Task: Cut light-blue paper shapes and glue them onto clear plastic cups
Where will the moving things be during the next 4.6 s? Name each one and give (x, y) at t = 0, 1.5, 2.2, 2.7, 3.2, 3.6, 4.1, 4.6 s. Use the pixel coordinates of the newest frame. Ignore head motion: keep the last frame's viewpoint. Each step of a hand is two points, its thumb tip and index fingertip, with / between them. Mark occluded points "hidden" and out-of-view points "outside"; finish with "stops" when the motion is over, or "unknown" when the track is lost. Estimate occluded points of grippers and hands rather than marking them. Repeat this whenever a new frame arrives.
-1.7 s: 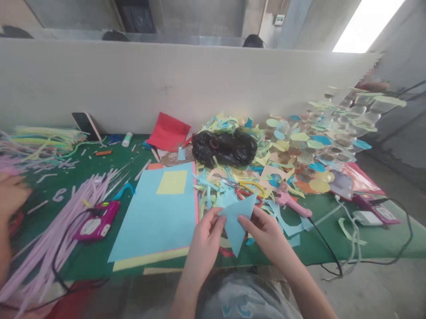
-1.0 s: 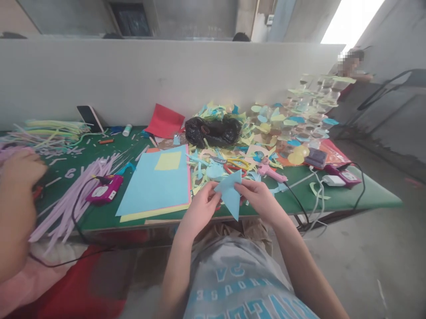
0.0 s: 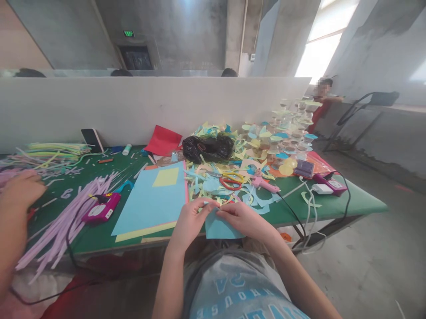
light-blue folded paper: (220, 227) (229, 209) (217, 198) (217, 190) (221, 194) stops
left hand: (216, 202)/(220, 206) (219, 207)/(219, 208) (214, 193)/(211, 196) (217, 196)/(215, 195) (223, 200)/(225, 199) (223, 200)/(224, 200) (223, 197)/(225, 201) (227, 201)/(225, 200)
right hand: (218, 212)/(227, 224) (235, 189)/(243, 201) (229, 203)/(217, 194) (225, 200)/(224, 204) (226, 196)/(229, 199) (227, 194)/(228, 197) stops

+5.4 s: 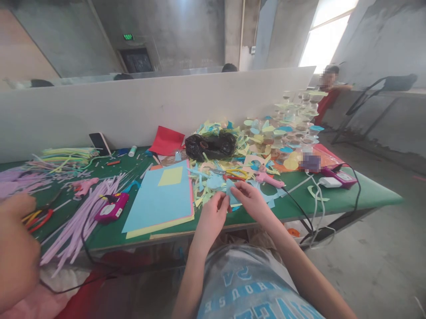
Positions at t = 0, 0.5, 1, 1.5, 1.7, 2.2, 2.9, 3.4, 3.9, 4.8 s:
light-blue folded paper: (231, 192) (232, 194) (233, 194) (232, 195) (233, 195) (240, 195) (242, 195) (240, 195) (239, 197) (228, 187)
right hand: (231, 188)/(235, 196) (233, 186)/(235, 195) (232, 185)/(236, 196) (232, 186)/(236, 196) (232, 186)/(236, 195) (239, 181)/(241, 190) (242, 178)/(243, 188) (241, 180)/(242, 188) (239, 180)/(240, 189) unknown

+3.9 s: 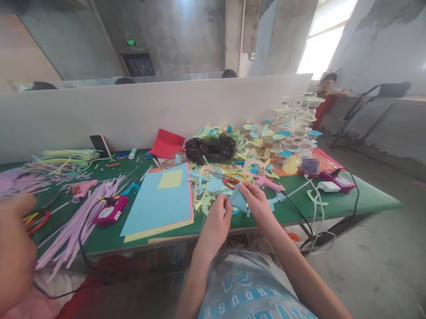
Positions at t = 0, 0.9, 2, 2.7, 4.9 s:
light-blue folded paper: (239, 200) (228, 190) (220, 189) (188, 191) hidden
red-handled scissors: (226, 180) (226, 180) (226, 180) (226, 180) (225, 171)
left hand: (230, 200)/(231, 209) (225, 195)/(225, 206) (215, 193)/(217, 202) (188, 191)/(186, 195) unknown

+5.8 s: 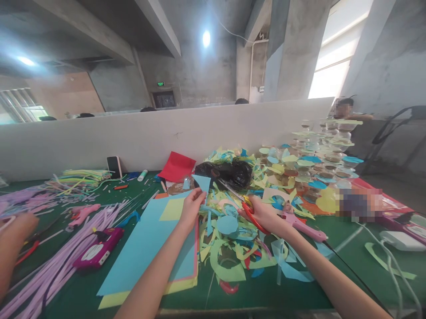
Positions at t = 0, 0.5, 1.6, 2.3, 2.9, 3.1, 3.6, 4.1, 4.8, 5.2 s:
light-blue folded paper: (202, 184) (208, 185) (213, 186) (216, 189) (216, 190) stops
red-handled scissors: (244, 205) (241, 210) (238, 212) stops
left hand: (207, 192)/(205, 191) (213, 194)/(212, 194) (218, 196)/(214, 201) (221, 199)/(220, 202) (222, 199)/(220, 204) (223, 199)/(220, 204) (222, 199)/(219, 202) (221, 199)/(219, 204) (217, 196)/(217, 201) (219, 196)/(216, 202)
right hand: (238, 211)/(249, 210) (235, 218)/(246, 217) (230, 217)/(243, 222) (230, 220)/(240, 220) (230, 221)/(241, 220) (230, 218)/(241, 220) (229, 219)/(240, 221) (229, 223)/(238, 220) stops

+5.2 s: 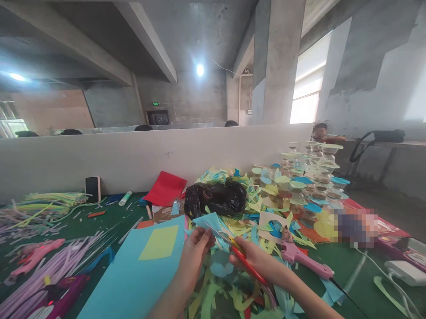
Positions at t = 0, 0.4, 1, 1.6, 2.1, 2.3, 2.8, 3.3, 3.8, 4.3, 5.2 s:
light-blue folded paper: (208, 222) (211, 225) (214, 225) (216, 227) (218, 230) (219, 230) (220, 230) (221, 231) (201, 222) hidden hidden
red-handled scissors: (235, 249) (235, 249) (238, 249) (238, 248) (238, 249) (240, 250) (242, 250) (242, 252) (243, 232) (247, 232) hidden
left hand: (213, 228)/(210, 235) (213, 229)/(212, 235) (215, 230)/(214, 236) (219, 233)/(217, 239) (221, 235)/(217, 242) (222, 237)/(219, 244) (221, 235)/(218, 245) (223, 238)/(219, 246) (211, 227)/(209, 237) (204, 226)/(199, 215) (221, 240)/(229, 233)
right hand: (225, 261)/(237, 257) (227, 259)/(238, 257) (227, 257)/(240, 259) (227, 256)/(242, 258) (227, 259)/(241, 259) (228, 260)/(242, 259) (227, 255)/(247, 260) (227, 257)/(243, 260) (233, 236)/(249, 252) (250, 237)/(257, 241) (236, 238)/(232, 229)

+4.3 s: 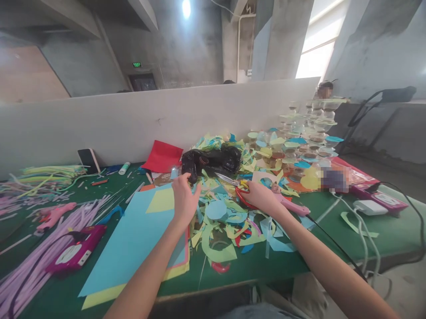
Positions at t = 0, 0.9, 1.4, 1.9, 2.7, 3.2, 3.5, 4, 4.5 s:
light-blue folded paper: hidden hidden hidden (217, 189) (211, 186) (213, 187) (220, 189) (241, 179) (244, 174)
red-handled scissors: (238, 188) hidden hidden hidden hidden hidden hidden (239, 199) (239, 199)
left hand: (199, 184)/(193, 176) (214, 195)/(222, 190) (216, 198)/(222, 190) (213, 193)/(219, 184) (213, 188)/(210, 186) (212, 187)/(207, 178) (213, 188)/(210, 179) (204, 178)/(205, 176) (207, 161)/(208, 160)
right hand: (241, 191)/(247, 194) (228, 192)/(225, 187) (226, 195)/(223, 194) (225, 192)/(216, 188) (216, 201)/(213, 185) (220, 194)/(215, 185) (226, 187)/(221, 181) (243, 172)/(248, 183) (250, 169)/(251, 180)

